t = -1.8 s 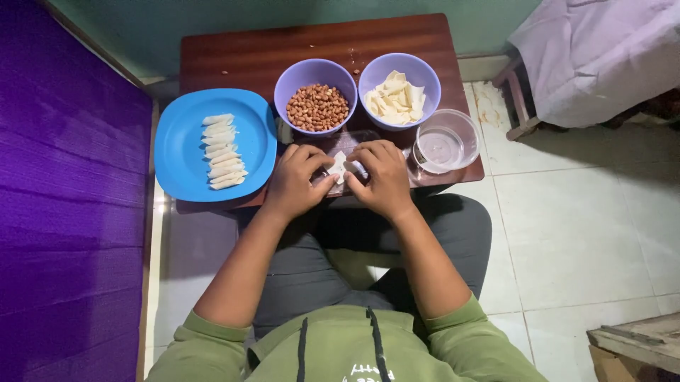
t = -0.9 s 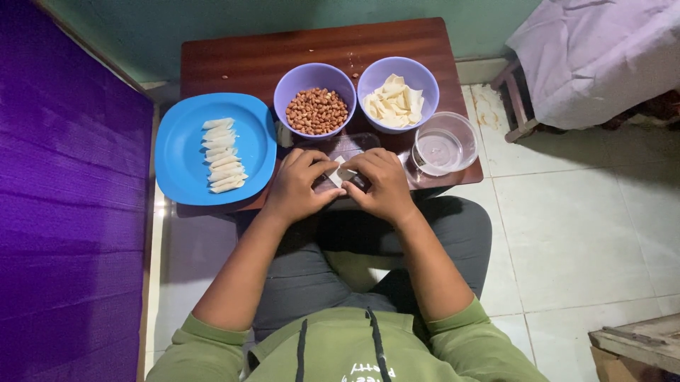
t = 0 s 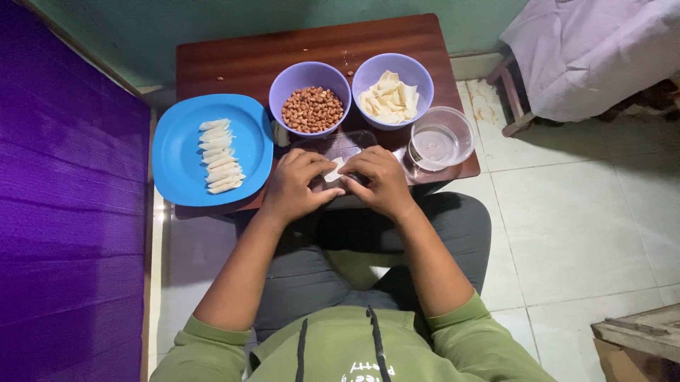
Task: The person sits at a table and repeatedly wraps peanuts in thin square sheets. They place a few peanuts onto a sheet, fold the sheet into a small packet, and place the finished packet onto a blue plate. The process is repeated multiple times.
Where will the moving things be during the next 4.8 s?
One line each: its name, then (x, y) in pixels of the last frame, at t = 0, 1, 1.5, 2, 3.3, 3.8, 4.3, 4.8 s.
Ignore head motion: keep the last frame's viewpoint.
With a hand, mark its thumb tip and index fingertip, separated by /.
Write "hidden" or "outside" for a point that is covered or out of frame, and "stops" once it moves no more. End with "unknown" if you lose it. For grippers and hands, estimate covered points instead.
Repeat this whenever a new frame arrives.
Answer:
thin white pastry wrapper sheet: (336, 171) (334, 174) (333, 175) (332, 178) (333, 184) stops
left hand: (339, 191)/(335, 168) (329, 177)/(332, 171) (328, 182)/(331, 172) (320, 179)/(330, 178) (329, 188)/(330, 180) (333, 189)/(330, 181) (329, 188)/(327, 180) (328, 184)/(328, 178)

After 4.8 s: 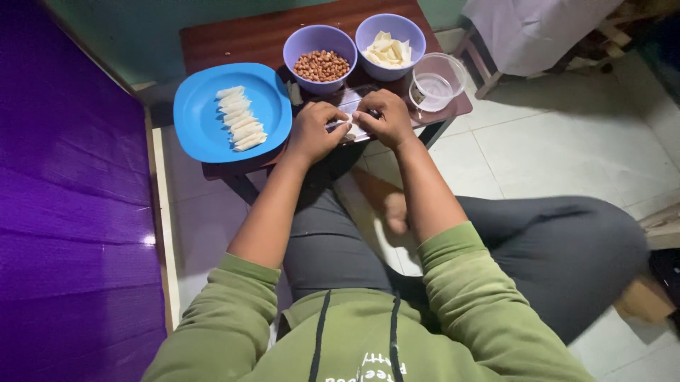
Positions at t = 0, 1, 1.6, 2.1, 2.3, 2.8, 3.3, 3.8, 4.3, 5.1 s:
thin white pastry wrapper sheet: (353, 126) (344, 118) (350, 113) (346, 114) (345, 113) (347, 111) (350, 104) (347, 98) (345, 96) (344, 90)
left hand: (348, 126)/(347, 120) (346, 123)/(344, 111) (345, 119)/(346, 103) (348, 127)/(348, 110) (347, 124)/(346, 107) (348, 125)/(347, 109) (357, 136)/(353, 106) (356, 130)/(352, 99) (354, 126)/(347, 99) (350, 118)/(344, 102)
right hand: (352, 115)/(359, 119) (351, 116)/(354, 112) (357, 117)/(353, 105) (357, 117)/(357, 108) (354, 114)/(357, 106) (354, 110)/(355, 104) (359, 114)/(357, 103) (363, 109)/(360, 98) (360, 109)/(358, 95) (356, 100)/(354, 90)

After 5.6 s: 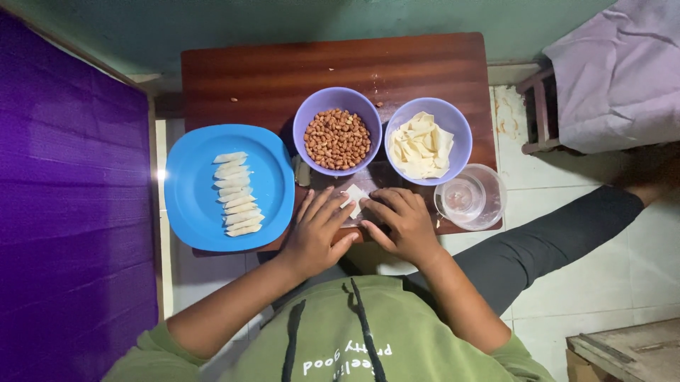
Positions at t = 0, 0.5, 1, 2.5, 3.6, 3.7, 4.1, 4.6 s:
left hand: (357, 234)/(355, 205) (364, 237)/(357, 199) (336, 194)/(335, 179) (345, 224)/(344, 223) (352, 216)/(349, 214) stops
right hand: (362, 222)/(365, 203) (363, 220)/(366, 204) (352, 189)/(350, 174) (362, 210)/(357, 204) (360, 219)/(355, 211) stops

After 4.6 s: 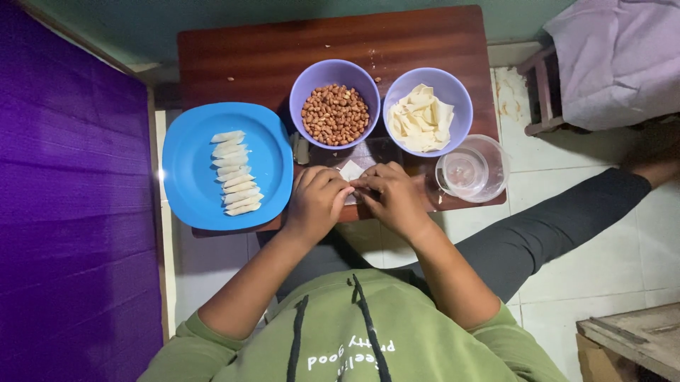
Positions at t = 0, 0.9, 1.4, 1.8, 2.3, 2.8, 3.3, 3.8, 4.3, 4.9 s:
left hand: (350, 188)/(346, 189) (351, 189)/(349, 188) (351, 187)/(349, 183) (351, 183)/(350, 183) (351, 183)/(350, 182) (351, 183)/(350, 182) (350, 181)/(349, 181) (350, 178)/(348, 177) (348, 175)/(345, 176) (346, 172)/(346, 172)
right hand: (363, 197)/(357, 186) (363, 189)/(360, 183) (362, 189)/(361, 183) (363, 187)/(363, 182) (364, 185)/(366, 180) (363, 183)/(363, 178) (362, 181)/(364, 176) (359, 180)/(368, 178) (360, 178)/(364, 174) (361, 177)/(362, 170)

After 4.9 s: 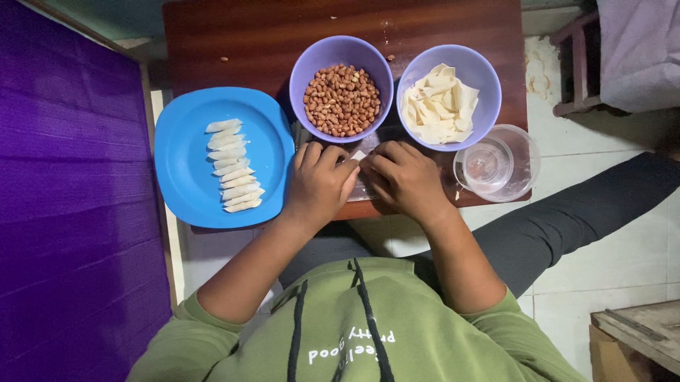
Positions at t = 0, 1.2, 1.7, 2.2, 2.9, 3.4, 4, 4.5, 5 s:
thin white pastry wrapper sheet: (358, 157) (358, 158) (359, 158) (368, 168) (374, 172) (380, 191) (400, 197) (448, 187) (439, 188)
left hand: (353, 167)/(353, 167) (356, 166)/(353, 165) (351, 164)/(356, 161) (362, 172)/(364, 168) (367, 179)/(368, 176) (380, 204)/(379, 206) (404, 198)/(403, 205) (450, 188)/(449, 199) (440, 191)/(440, 194)
right hand: (370, 172)/(371, 164) (368, 167)/(369, 160) (370, 166)/(370, 159) (367, 179)/(375, 161) (369, 179)/(379, 178) (374, 203)/(392, 185) (423, 218)/(443, 174) (468, 189)/(480, 189) (472, 218)/(471, 195)

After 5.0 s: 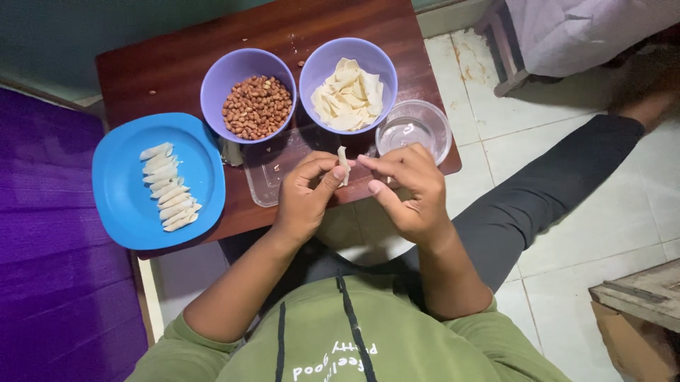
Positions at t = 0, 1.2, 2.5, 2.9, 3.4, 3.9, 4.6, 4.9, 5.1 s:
thin white pastry wrapper sheet: (343, 166) (311, 169) (316, 179) (312, 185) (308, 178) stops
left hand: (343, 167)/(348, 171) (317, 171)/(315, 165) (317, 187)/(320, 179) (314, 186)/(314, 193) (311, 175)/(311, 191) (316, 178)/(317, 187) stops
right hand: (367, 183)/(361, 161) (313, 172)/(315, 166) (316, 185)/(325, 164) (319, 191)/(328, 161) (317, 182)/(325, 160) (314, 186)/(322, 162) (311, 189)/(320, 161) (314, 188)/(317, 159) (313, 188)/(313, 158)

